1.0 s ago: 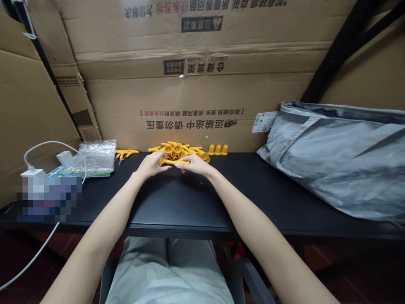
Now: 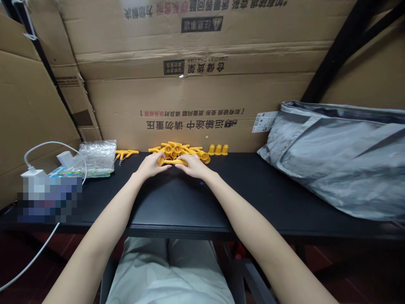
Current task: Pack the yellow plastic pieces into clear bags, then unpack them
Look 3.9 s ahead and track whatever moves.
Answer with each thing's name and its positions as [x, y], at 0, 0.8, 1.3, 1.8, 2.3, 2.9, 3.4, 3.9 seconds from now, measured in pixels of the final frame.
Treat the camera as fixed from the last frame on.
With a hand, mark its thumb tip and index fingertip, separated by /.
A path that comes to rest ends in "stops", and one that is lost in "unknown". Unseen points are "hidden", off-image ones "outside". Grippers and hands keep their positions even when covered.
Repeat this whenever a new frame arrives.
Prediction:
yellow corkscrew with sleeve: [173, 162] [173, 163] [174, 164] [173, 164] [163, 165] [185, 142] [184, 147] [184, 147]
left hand: [170, 166]/[165, 160] [169, 167]/[165, 160] [169, 167]/[165, 161] [164, 166]/[163, 162] [154, 164]/[154, 149] [148, 162]/[146, 152] [144, 162]/[142, 155] [132, 164]/[130, 159]
right hand: [176, 165]/[174, 161] [176, 167]/[176, 166] [176, 168]/[177, 168] [175, 170]/[173, 163] [166, 173]/[165, 164] [184, 147]/[187, 145] [183, 150]/[184, 143] [212, 151]/[210, 146]

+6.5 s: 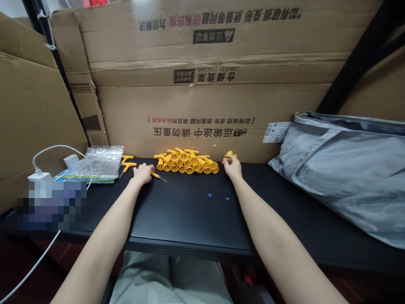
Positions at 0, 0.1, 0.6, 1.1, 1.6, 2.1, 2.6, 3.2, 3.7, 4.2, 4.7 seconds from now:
yellow T-handle corkscrew: [154, 174] [155, 175] [163, 164] [165, 166] [170, 169] stops
yellow bell-shaped sleeve: [228, 155] [232, 155] [204, 156] [194, 167] [187, 170] stops
left hand: [148, 175]/[153, 173] [148, 175]/[153, 173] [158, 167]/[161, 162] [161, 170]/[164, 165] [169, 171]/[171, 166] stops
right hand: [224, 160]/[224, 157] [228, 158]/[229, 157] [201, 161]/[203, 152] [197, 171]/[192, 166] [189, 173]/[183, 168] [187, 174]/[185, 163] [190, 160]/[191, 177] [186, 164]/[189, 173] [188, 164]/[188, 164] [191, 160]/[192, 175] [188, 163]/[193, 174]

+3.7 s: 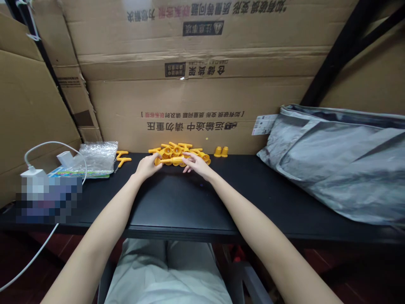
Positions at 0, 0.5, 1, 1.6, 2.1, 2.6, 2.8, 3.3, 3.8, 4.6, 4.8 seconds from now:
yellow T-handle corkscrew: [164, 161] [165, 162] [164, 161] [164, 161] [164, 162] [165, 156] [178, 139] [175, 134] [178, 145] [182, 144] [182, 144]
yellow bell-shaped sleeve: [178, 160] [180, 162] [179, 161] [178, 159] [178, 161] [180, 156] [193, 144] [180, 140] [183, 149] stops
yellow T-handle corkscrew: [123, 160] [123, 160] [123, 160] [123, 160] [123, 160] [123, 160] [123, 160] [127, 160] [134, 159] [141, 160] [142, 161]
left hand: [161, 164]/[161, 159] [163, 164]/[163, 159] [162, 164]/[163, 158] [164, 165]/[162, 159] [164, 165]/[163, 160] [166, 163]/[161, 146] [148, 156]/[142, 146] [138, 164]/[131, 161] [142, 165]/[138, 164] [142, 163]/[142, 163] [141, 163]/[144, 163]
right hand: [181, 156]/[181, 157] [184, 152]/[185, 167] [181, 155]/[186, 166] [180, 164]/[180, 156] [179, 162]/[180, 161] [183, 155]/[187, 155] [191, 144]/[197, 143] [179, 144]/[177, 134] [183, 153]/[180, 140] [216, 156]/[213, 153] [214, 156]/[213, 153]

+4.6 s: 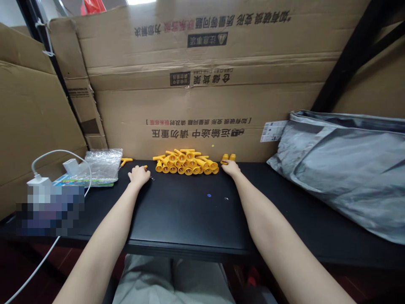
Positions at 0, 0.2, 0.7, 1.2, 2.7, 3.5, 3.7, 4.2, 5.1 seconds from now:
yellow T-handle corkscrew: [145, 168] [146, 169] [149, 174] [156, 172] [167, 169] [170, 170] stops
yellow bell-shaped sleeve: [225, 158] [224, 158] [226, 164] [232, 161] [188, 171] stops
left hand: [147, 171]/[147, 171] [146, 171]/[148, 171] [145, 176]/[150, 171] [150, 175]/[155, 170] [164, 171]/[166, 165] [169, 173]/[169, 167] stops
right hand: [222, 164]/[219, 160] [220, 164]/[220, 160] [223, 171]/[220, 166] [226, 165]/[227, 162] [191, 173]/[185, 168] [187, 173]/[180, 166] [188, 174]/[183, 162] [189, 160]/[194, 176] [193, 158]/[191, 172]

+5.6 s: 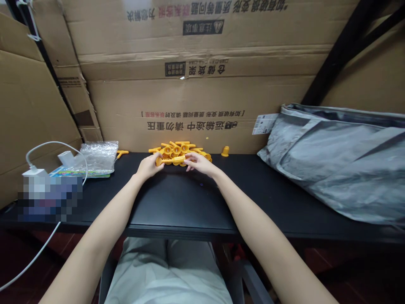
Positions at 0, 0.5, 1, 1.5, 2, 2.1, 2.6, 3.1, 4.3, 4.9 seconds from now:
right hand: [183, 161]/[183, 157] [180, 160]/[181, 160] [181, 162]/[182, 159] [180, 156]/[184, 164] [180, 159]/[181, 163] [180, 164]/[180, 157] [181, 156]/[184, 166] [181, 156]/[183, 164] [181, 163]/[180, 158] [180, 162]/[180, 158]

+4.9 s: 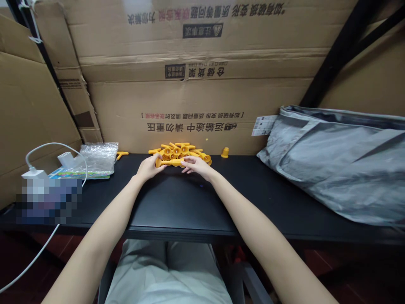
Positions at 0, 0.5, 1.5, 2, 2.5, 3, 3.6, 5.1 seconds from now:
yellow T-handle corkscrew: [165, 162] [165, 162] [189, 133] [190, 138] [188, 143] stops
yellow bell-shaped sleeve: [178, 161] [178, 162] [200, 144] [202, 144] [194, 148] [193, 147] [193, 147] hidden
yellow T-handle corkscrew: [121, 154] [121, 154] [121, 154] [123, 154] [131, 158] [136, 159] [137, 159] [140, 166]
yellow bell-shaped sleeve: [225, 153] [225, 153] [225, 153] [225, 153] [225, 153] [225, 153] [225, 150] [202, 148]
left hand: [166, 166]/[162, 160] [165, 166]/[162, 160] [131, 163]/[121, 160] [133, 164]/[129, 163] [148, 165]/[147, 165] [150, 161]/[152, 157] [143, 168]/[146, 163] [136, 165]/[138, 163]
right hand: [180, 163]/[180, 159] [180, 161]/[180, 160] [196, 150]/[200, 142] [200, 147]/[201, 139] [190, 156]/[189, 145] [228, 159]/[228, 154] [219, 156]/[220, 154] [200, 152]/[201, 147]

